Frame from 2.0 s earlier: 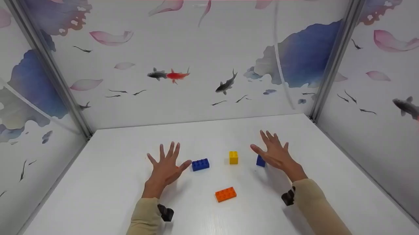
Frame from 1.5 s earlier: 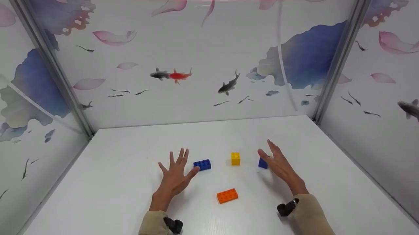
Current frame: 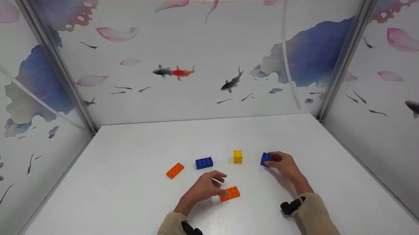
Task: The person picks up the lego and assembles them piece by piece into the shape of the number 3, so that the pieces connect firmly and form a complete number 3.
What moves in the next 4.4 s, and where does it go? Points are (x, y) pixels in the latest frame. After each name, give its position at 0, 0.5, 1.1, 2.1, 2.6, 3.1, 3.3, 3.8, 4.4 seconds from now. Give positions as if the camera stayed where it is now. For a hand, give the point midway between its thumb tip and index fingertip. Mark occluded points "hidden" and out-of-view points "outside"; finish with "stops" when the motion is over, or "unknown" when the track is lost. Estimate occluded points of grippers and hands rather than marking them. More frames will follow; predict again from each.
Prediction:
flat orange lego plate: (230, 193) (230, 193) (225, 189) stops
square blue lego brick: (266, 159) (260, 157) (249, 154) (230, 173) (228, 180) stops
right hand: (269, 158) (263, 156) (252, 153) (233, 172) (232, 180) stops

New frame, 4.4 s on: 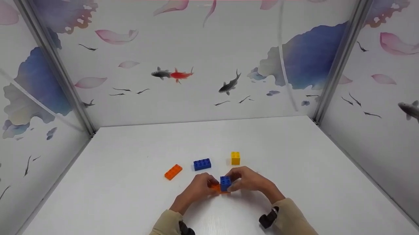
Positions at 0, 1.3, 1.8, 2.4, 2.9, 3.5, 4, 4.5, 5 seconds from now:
long blue lego brick: (202, 164) (202, 164) (202, 164) (202, 164) (201, 164) (202, 159) (207, 162) (214, 173) (218, 175)
left hand: (222, 189) (202, 162) (204, 160) (205, 161) (203, 159) (204, 156) (209, 162) (217, 172) (221, 174)

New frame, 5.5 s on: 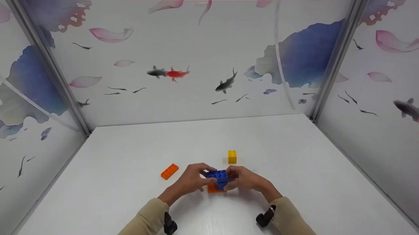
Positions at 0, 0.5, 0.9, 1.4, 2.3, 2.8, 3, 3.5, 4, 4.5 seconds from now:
right hand: (227, 182) (227, 182) (227, 183) (227, 182) (226, 182) (226, 182) (227, 179) (233, 157) (238, 148) (236, 153)

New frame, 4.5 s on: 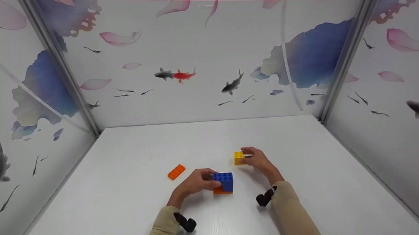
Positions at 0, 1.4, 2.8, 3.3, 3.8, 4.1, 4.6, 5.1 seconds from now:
square yellow lego brick: (239, 158) (233, 156) (228, 171) stops
left hand: (223, 178) (223, 177) (223, 178) (223, 178) (223, 178) (223, 178) (222, 177) (195, 161)
right hand: (243, 154) (238, 154) (233, 169) (233, 172) (234, 172) (233, 173) (233, 173) (232, 177)

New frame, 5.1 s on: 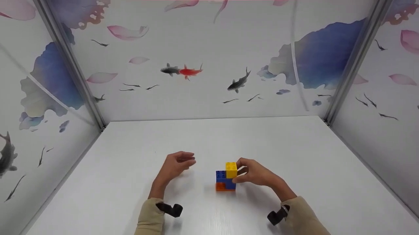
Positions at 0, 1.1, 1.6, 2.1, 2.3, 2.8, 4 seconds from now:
flat orange lego plate: (180, 168) (180, 168) (180, 168) (184, 162) (188, 157) (198, 150) (222, 160)
left hand: (199, 158) (181, 166) (181, 169) (184, 163) (188, 158) (197, 151) (222, 160)

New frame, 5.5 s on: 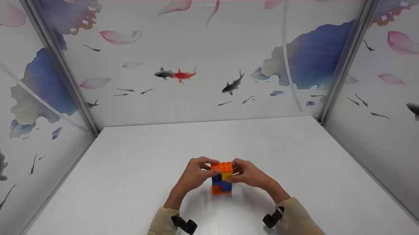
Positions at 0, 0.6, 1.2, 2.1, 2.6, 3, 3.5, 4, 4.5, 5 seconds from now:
left hand: (223, 167) (222, 167) (222, 168) (221, 167) (221, 168) (221, 168) (221, 168) (219, 171) (217, 180) (216, 176)

